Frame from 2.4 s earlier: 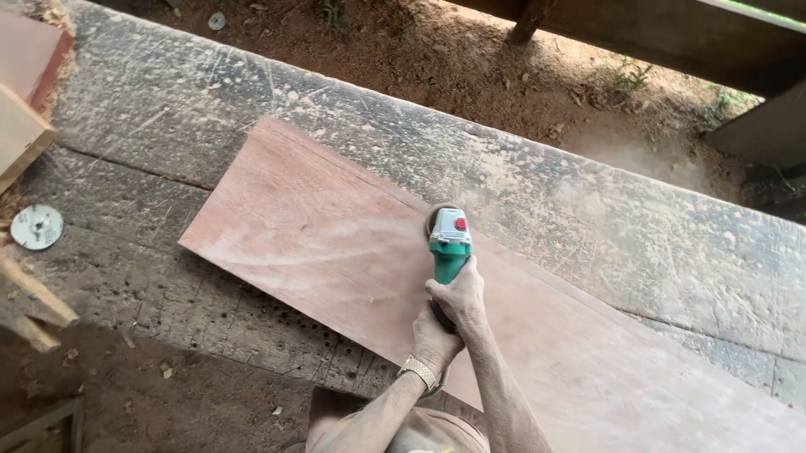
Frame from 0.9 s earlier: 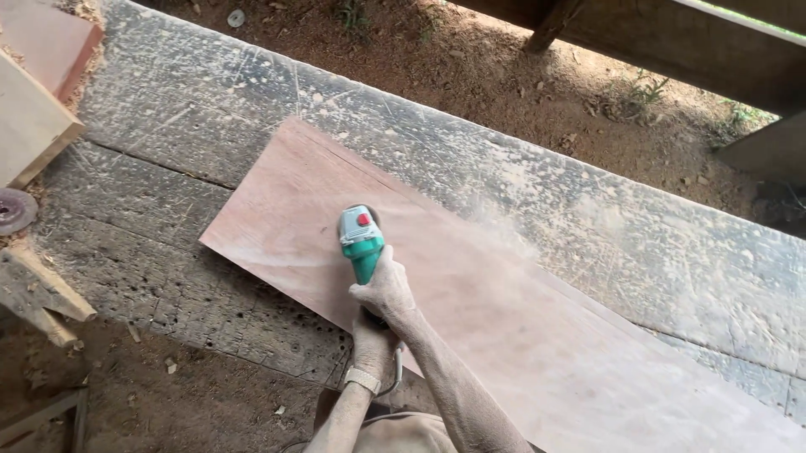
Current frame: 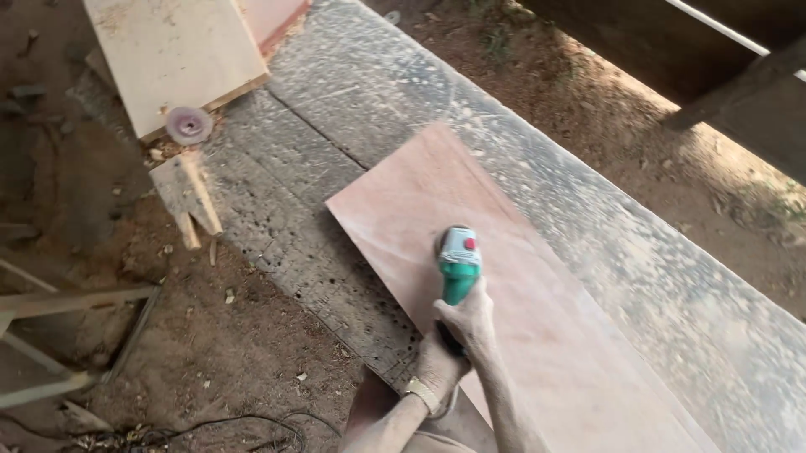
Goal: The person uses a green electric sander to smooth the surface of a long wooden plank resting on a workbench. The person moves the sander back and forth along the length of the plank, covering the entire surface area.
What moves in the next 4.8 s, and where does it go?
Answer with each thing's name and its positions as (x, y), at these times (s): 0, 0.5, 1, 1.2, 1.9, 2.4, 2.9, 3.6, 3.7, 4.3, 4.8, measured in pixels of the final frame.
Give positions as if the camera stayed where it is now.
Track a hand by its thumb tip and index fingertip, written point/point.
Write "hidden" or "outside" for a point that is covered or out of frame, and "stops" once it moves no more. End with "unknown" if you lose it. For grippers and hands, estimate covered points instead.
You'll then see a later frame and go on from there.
green electric sander: (458, 268) (341, 223) (464, 224) (505, 237) (592, 290) (447, 209) (442, 189) (497, 206) (502, 210) (540, 243) (479, 193)
left hand: (469, 331)/(468, 315) (378, 287)/(378, 277) (492, 306)/(469, 283) (525, 317)/(500, 291) (585, 374)/(557, 345) (450, 270)/(456, 261) (430, 248)/(448, 245) (519, 288)/(495, 269) (522, 292)/(500, 273) (555, 326)/(525, 299) (494, 264)/(475, 250)
right hand: (443, 299)/(475, 281) (332, 260)/(358, 236) (450, 258)/(476, 241) (488, 269)/(515, 253) (560, 311)/(590, 301) (433, 242)/(465, 224) (429, 223)/(454, 204) (476, 238)/(508, 223) (481, 241)/(512, 225) (517, 270)/(546, 260) (461, 221)/(494, 207)

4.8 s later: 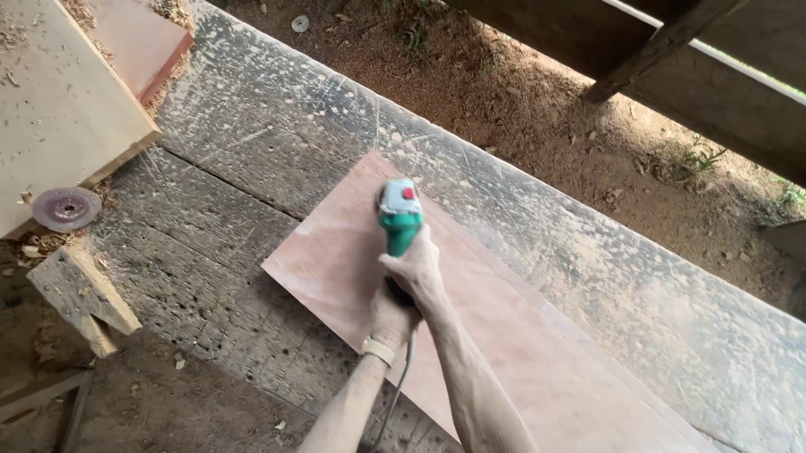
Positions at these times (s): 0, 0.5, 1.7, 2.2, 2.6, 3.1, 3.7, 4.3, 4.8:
green electric sander: (401, 220) (402, 192) (270, 281) (342, 230) (337, 238) (356, 270) (435, 308) (408, 254) (354, 203)
left hand: (429, 291)/(409, 277) (434, 268)/(414, 250) (334, 325)/(338, 318) (363, 281)/(377, 271) (355, 297)/(366, 288) (383, 341)/(376, 324) (431, 373)/(432, 358) (396, 339)/(379, 314) (354, 282)/(346, 265)
right hand: (386, 256)/(418, 232) (385, 231)/(415, 207) (276, 323)/(292, 283) (342, 273)/(359, 239) (337, 285)/(354, 249) (348, 315)/(373, 287) (416, 348)/(451, 324) (374, 284)/(409, 275) (325, 226)/(362, 223)

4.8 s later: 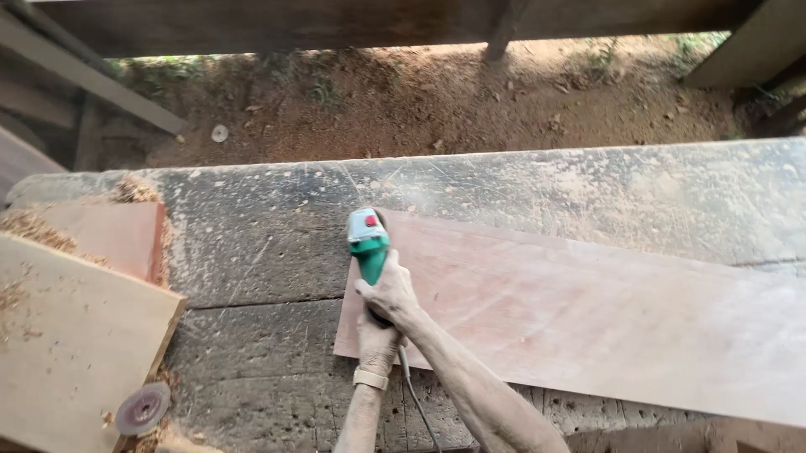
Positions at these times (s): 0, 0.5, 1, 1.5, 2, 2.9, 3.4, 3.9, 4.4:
green electric sander: (369, 247) (413, 249) (457, 256) (507, 262) (573, 271) (703, 310) (630, 301) (530, 281) (444, 268)
left hand: (411, 312)/(393, 301) (450, 317)/(428, 306) (488, 329)/(466, 312) (541, 337)/(513, 317) (605, 351)/(574, 327) (725, 393)/(670, 360) (671, 381)/(618, 350) (561, 363)/(519, 338) (481, 343)/(445, 316)
right hand: (359, 281)/(386, 259) (400, 284)/(427, 262) (441, 291)/(468, 271) (491, 296)/(516, 275) (555, 303)/(579, 286) (675, 328)/(699, 318) (610, 327)/(635, 306) (514, 316)/(537, 293) (430, 304)/(455, 278)

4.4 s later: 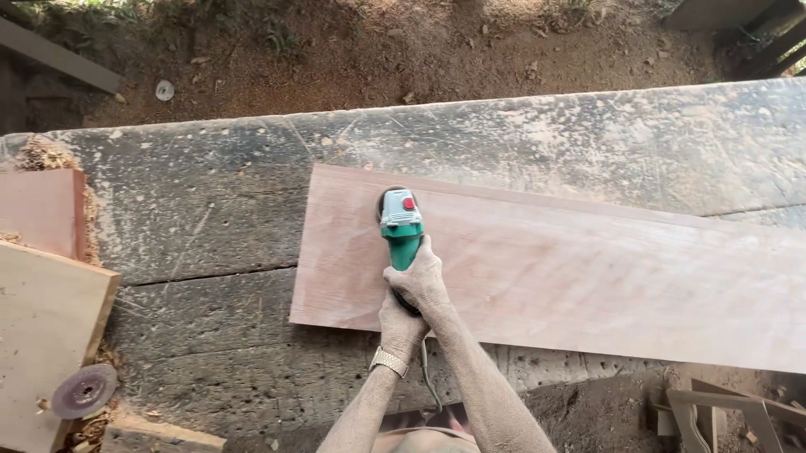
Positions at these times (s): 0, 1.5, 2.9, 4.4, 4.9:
green electric sander: (402, 230) (441, 259) (649, 277) (522, 270) (574, 272)
left hand: (442, 303)/(406, 280) (474, 335)/(443, 308) (651, 355)/(612, 327) (530, 354)/(506, 327) (582, 355)/(552, 328)
right hand: (388, 268)/(414, 240) (429, 296)/(455, 271) (623, 301)/(647, 283) (507, 307)/(529, 280) (554, 301)/(579, 278)

